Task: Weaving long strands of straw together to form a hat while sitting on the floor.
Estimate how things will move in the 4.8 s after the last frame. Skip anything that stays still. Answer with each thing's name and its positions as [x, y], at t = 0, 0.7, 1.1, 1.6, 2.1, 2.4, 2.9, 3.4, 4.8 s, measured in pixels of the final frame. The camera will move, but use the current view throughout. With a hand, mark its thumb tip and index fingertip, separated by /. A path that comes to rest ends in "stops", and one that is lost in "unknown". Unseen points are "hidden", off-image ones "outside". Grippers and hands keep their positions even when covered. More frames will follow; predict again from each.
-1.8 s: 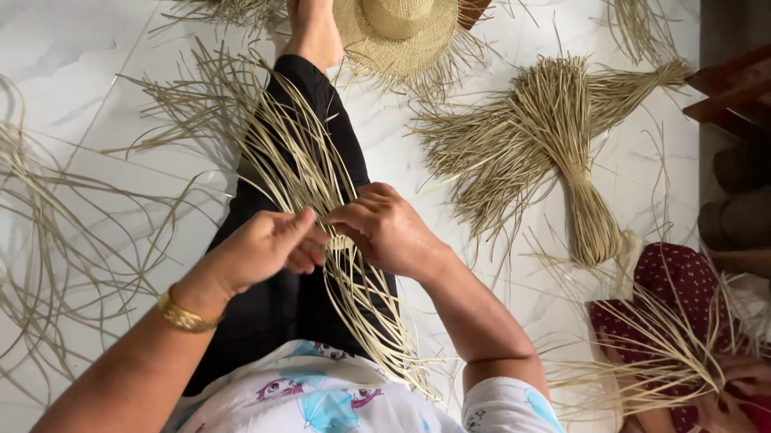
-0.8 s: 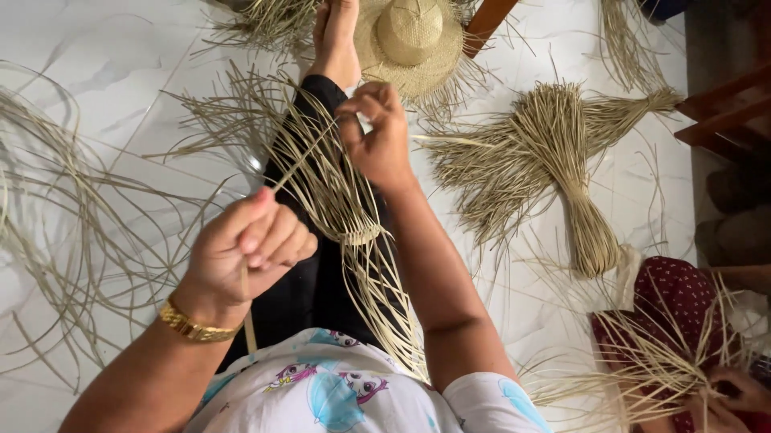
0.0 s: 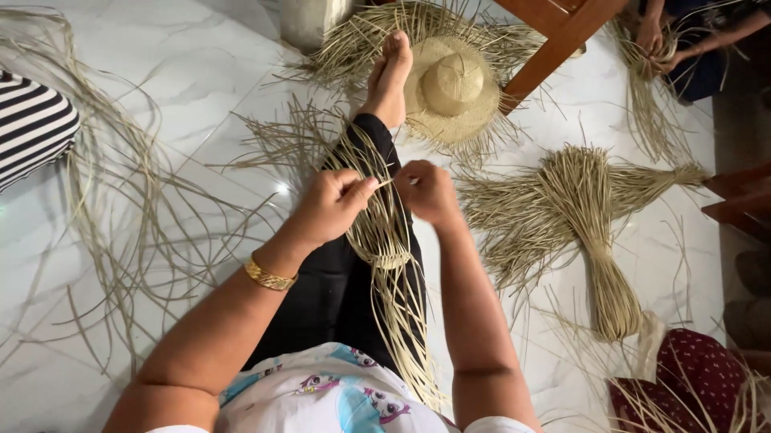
single straw strand: [384, 183] [394, 150] [414, 173] [402, 186] [388, 200] [363, 197] [352, 188] hidden hidden
left hand: [371, 178]/[349, 208] [385, 164]/[396, 165] [306, 167]/[307, 170] [385, 185]/[388, 180] [319, 131]/[323, 131] [246, 119]/[217, 125] [234, 102]/[240, 99] [416, 212]/[426, 220] [379, 253]/[372, 254]
right hand: [397, 180]/[393, 180] [421, 178]/[417, 173] [560, 179]/[562, 180] [460, 176]/[456, 168] [439, 245]/[434, 251] [471, 268]/[467, 264] [487, 276]/[485, 269] [704, 209]/[711, 194] [385, 245]/[379, 252]

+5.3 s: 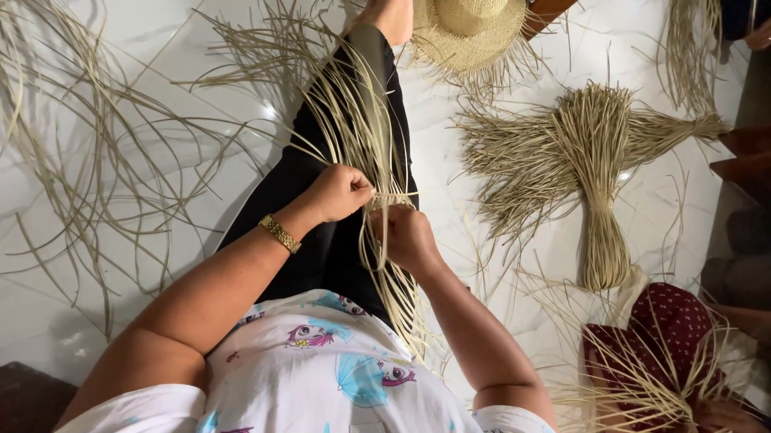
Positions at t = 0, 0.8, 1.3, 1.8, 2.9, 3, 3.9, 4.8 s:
single straw strand: [384, 235] [457, 333] [456, 328] [460, 329] [455, 343] [455, 344] hidden hidden
left hand: [370, 196]/[370, 198] [375, 201]/[373, 203] [372, 209]/[369, 207] [375, 201]/[373, 203] [375, 207]/[374, 207] [376, 206]/[372, 209] [380, 212]/[371, 211] [383, 207]/[374, 211]
right hand: [374, 218]/[375, 224] [379, 219]/[373, 224] [378, 202]/[373, 201] [385, 184]/[381, 187] [382, 224]/[375, 231] [382, 225]/[374, 230] [386, 228]/[385, 222] [384, 200]/[393, 181]

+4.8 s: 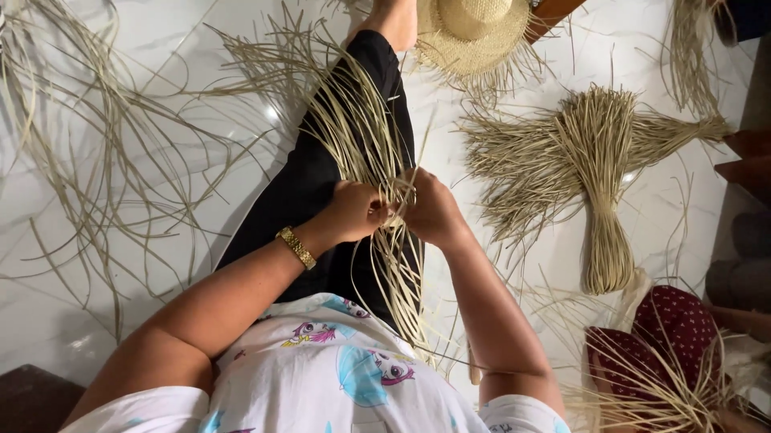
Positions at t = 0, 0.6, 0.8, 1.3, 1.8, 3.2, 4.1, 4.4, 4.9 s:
partly woven straw piece: [390, 216] [390, 216] [392, 215] [390, 218] [393, 215] [397, 222] [399, 219] [399, 219] [400, 228]
left hand: [388, 212]/[379, 217] [396, 210]/[369, 217] [392, 211]/[376, 210] [390, 216]/[390, 211] [390, 214]/[388, 212] [394, 216]/[389, 214] [399, 223]/[394, 213] [398, 225]/[394, 220] [396, 230]/[395, 219]
right hand: [390, 206]/[398, 187] [390, 202]/[401, 189] [397, 201]/[397, 202] [396, 244]/[394, 238] [404, 213]/[399, 231] [396, 232]/[404, 251] [392, 219]/[406, 212] [409, 219]/[415, 221] [395, 249]/[391, 256]

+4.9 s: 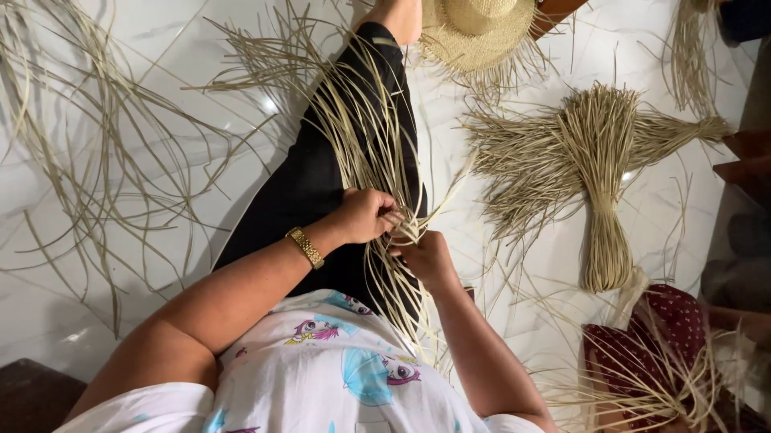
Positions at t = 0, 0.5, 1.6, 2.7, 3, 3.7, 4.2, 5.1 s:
right hand: [397, 244]/[393, 251] [410, 209]/[413, 201] [392, 226]/[399, 247] [408, 219]/[408, 219] [404, 213]/[414, 213] [411, 231]/[416, 229] [400, 239]/[402, 250] [413, 231]/[415, 231]

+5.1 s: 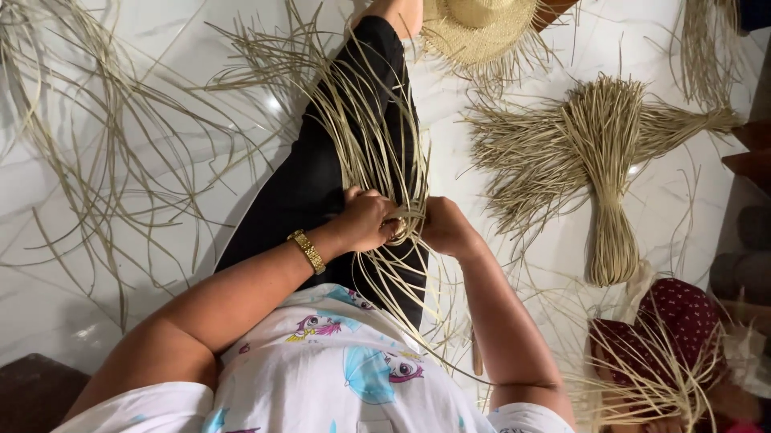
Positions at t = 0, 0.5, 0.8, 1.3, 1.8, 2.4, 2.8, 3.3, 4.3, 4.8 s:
partly woven straw piece: [402, 221] [400, 228] [402, 225] [405, 221] [403, 213] [400, 211] [397, 210] [390, 218] [388, 206] [382, 210]
left hand: [400, 227]/[393, 222] [395, 231]/[397, 222] [399, 229]/[397, 222] [403, 227]/[396, 216] [397, 204]/[401, 209] [406, 212]/[408, 202] [403, 204]/[404, 200] [387, 214]/[401, 201] [409, 193]/[402, 189] [397, 146]/[391, 148]
right hand: [415, 226]/[418, 225] [405, 249]/[419, 256] [413, 236]/[410, 251] [417, 238]/[431, 233] [421, 219]/[431, 223] [416, 224]/[427, 223] [421, 228]/[430, 230] [392, 255]/[406, 225] [425, 386]/[424, 385] unknown

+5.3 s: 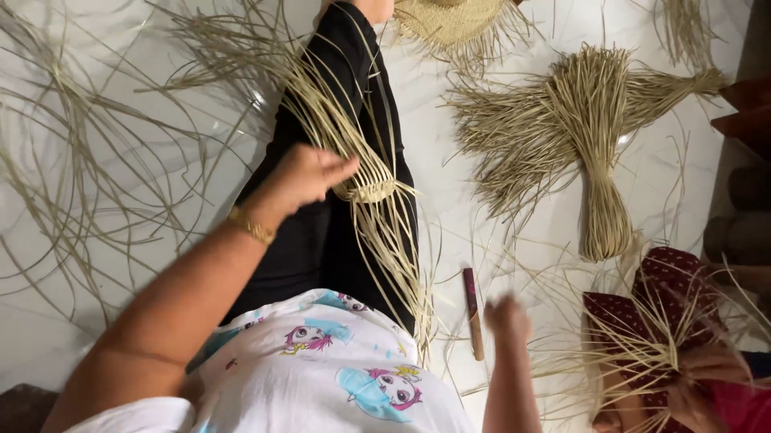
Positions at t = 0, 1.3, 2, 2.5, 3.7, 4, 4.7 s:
partly woven straw piece: [372, 191] [367, 228] [370, 216] stops
single straw strand: hidden hidden hidden hidden [367, 96] [317, 62] [326, 68]
left hand: [357, 153]/[330, 176] [361, 216]/[355, 218] [315, 151]/[320, 164] [318, 150]/[325, 165] [222, 127]/[221, 159] [179, 10]/outside outside
right hand: [482, 296]/[496, 307] [502, 315]/[503, 317] [488, 168]/[487, 182] [488, 178]/[486, 185] [411, 88]/[406, 87] [409, 101]/[404, 106] [498, 125]/[494, 127]

